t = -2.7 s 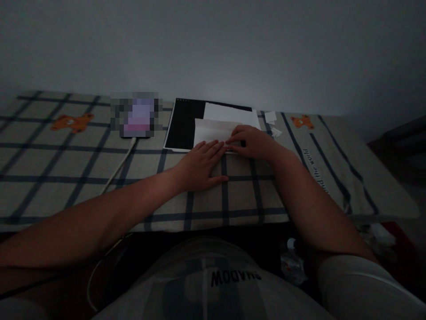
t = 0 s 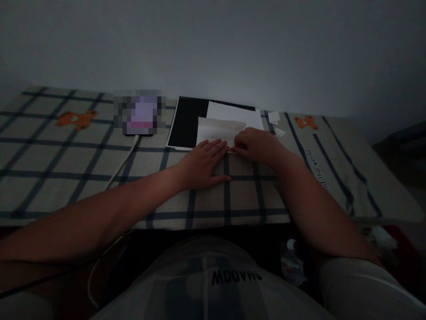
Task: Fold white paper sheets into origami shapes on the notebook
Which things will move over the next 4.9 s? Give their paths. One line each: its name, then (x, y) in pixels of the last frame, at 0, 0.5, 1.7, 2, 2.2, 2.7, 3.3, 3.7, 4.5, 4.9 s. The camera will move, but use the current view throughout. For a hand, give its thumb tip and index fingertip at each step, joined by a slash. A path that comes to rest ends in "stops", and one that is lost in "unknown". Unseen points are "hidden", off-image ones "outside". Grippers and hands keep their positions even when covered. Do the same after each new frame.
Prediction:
creased white origami paper: (220, 132) (221, 133) (221, 134) (220, 133) (222, 134) (218, 139) (220, 145) (223, 147) stops
left hand: (230, 178)/(229, 148) (229, 174)/(226, 146) (218, 163)/(217, 147) (220, 165)/(220, 148) (220, 165)/(219, 148) (219, 162)/(219, 140) (219, 161)/(216, 142) (218, 170)/(221, 145) stops
right hand: (233, 147)/(236, 149) (232, 148)/(234, 151) (232, 148)/(234, 150) (234, 136)/(228, 133) (239, 134)/(229, 118) (235, 143)/(225, 140) (227, 149)/(225, 153) (228, 143)/(218, 141) (230, 152)/(218, 139) (231, 149)/(227, 153)

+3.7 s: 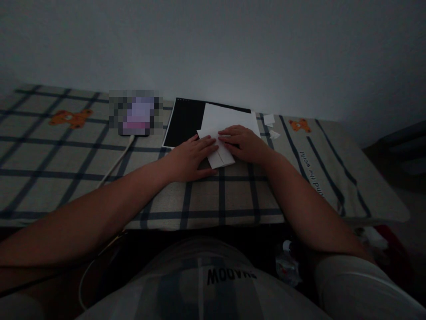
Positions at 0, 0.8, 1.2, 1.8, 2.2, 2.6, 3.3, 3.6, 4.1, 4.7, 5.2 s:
creased white origami paper: (219, 148) (219, 149) (219, 149) (215, 148) (217, 149) (218, 149) (219, 150) (220, 151) (209, 153) (217, 138) (214, 142)
left hand: (214, 171)/(217, 146) (215, 170)/(217, 145) (214, 169)/(218, 145) (213, 163)/(212, 144) (214, 166)/(213, 146) (216, 167)/(215, 150) (217, 169)/(217, 151) (217, 165)/(216, 153) (207, 146)/(207, 146) (214, 130)/(213, 132) (214, 132)/(211, 135)
right hand: (224, 145)/(214, 142) (226, 153)/(214, 140) (227, 150)/(223, 154) (228, 153)/(220, 150) (230, 148)/(224, 150) (228, 148)/(224, 151) (228, 145)/(224, 147) (226, 150)/(223, 152) (221, 147)/(218, 151) (229, 133)/(226, 135) (232, 137)/(225, 135)

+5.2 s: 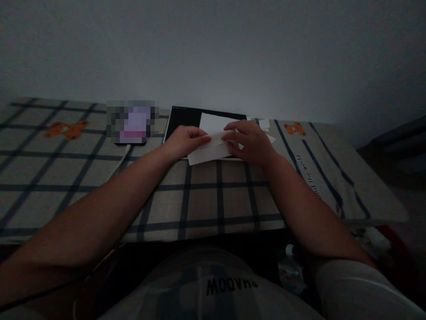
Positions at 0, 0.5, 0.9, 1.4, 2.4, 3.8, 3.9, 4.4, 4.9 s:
creased white origami paper: (211, 148) (212, 151) (211, 152) (211, 150) (216, 153) (216, 137) (217, 137) (216, 138) (214, 140)
left hand: (211, 139)/(208, 142) (211, 142)/(209, 144) (209, 144)/(209, 145) (206, 143)/(206, 143) (217, 146)/(214, 148) (213, 130)/(210, 135) (214, 130)/(210, 136) (212, 132)/(207, 140) (210, 129)/(207, 136)
right hand: (229, 143)/(222, 142) (222, 143)/(218, 145) (222, 146)/(216, 146) (230, 144)/(222, 144) (222, 139)/(217, 139) (214, 130)/(222, 142) (214, 131)/(222, 141) (214, 133)/(218, 139) (212, 133)/(217, 141)

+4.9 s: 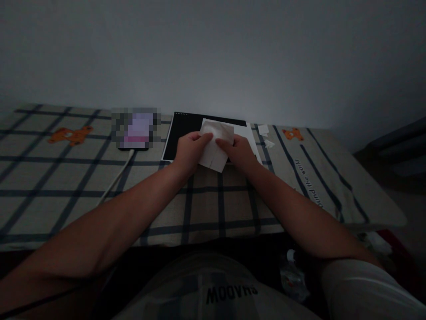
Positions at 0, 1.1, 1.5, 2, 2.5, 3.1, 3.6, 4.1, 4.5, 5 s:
creased white origami paper: (215, 145) (212, 149) (218, 143) (217, 145) (217, 145) (215, 146) (213, 147) (217, 144) (224, 139) (221, 146)
left hand: (212, 135)/(209, 141) (208, 132)/(206, 139) (213, 139)/(209, 143) (214, 140)/(209, 144) (215, 139)/(209, 144) (214, 138)/(209, 144) (211, 133)/(208, 140) (214, 139)/(209, 142) (221, 154)/(225, 155) (216, 157)/(221, 148)
right hand: (214, 139)/(219, 146) (210, 143)/(215, 149) (217, 139)/(221, 145) (215, 140)/(219, 144) (214, 141)/(219, 146) (212, 142)/(217, 146) (212, 141)/(217, 147) (215, 139)/(219, 144) (225, 138)/(230, 145) (220, 147)/(228, 151)

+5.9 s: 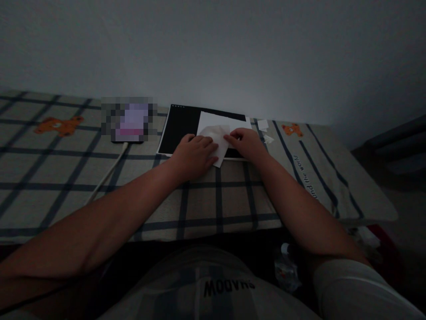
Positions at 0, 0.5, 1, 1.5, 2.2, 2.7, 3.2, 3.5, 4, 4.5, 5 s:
left hand: (215, 157)/(217, 148) (220, 160)/(218, 147) (218, 160)/(218, 147) (218, 160)/(216, 147) (216, 160)/(217, 147) (219, 160)/(218, 146) (219, 163)/(218, 147) (219, 163)/(217, 146) (219, 165)/(220, 146) (216, 164)/(218, 147) (209, 147)/(213, 143)
right hand: (224, 136)/(230, 142) (231, 138)/(229, 127) (233, 134)/(225, 132) (233, 132)/(230, 136) (233, 135)/(230, 137) (234, 141)/(230, 142) (231, 139)/(226, 142) (231, 142)/(227, 144) (229, 143)/(226, 144) (228, 142)/(224, 145) (223, 145)/(220, 148)

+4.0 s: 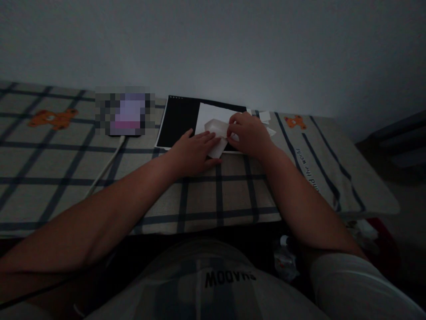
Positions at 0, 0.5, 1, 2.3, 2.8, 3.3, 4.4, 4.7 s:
left hand: (219, 159)/(220, 139) (216, 158)/(218, 141) (208, 140)/(213, 136) (205, 140)/(211, 136) stops
right hand: (229, 136)/(226, 137) (228, 135)/(224, 138) (223, 138)/(219, 142) (219, 141)/(217, 147) stops

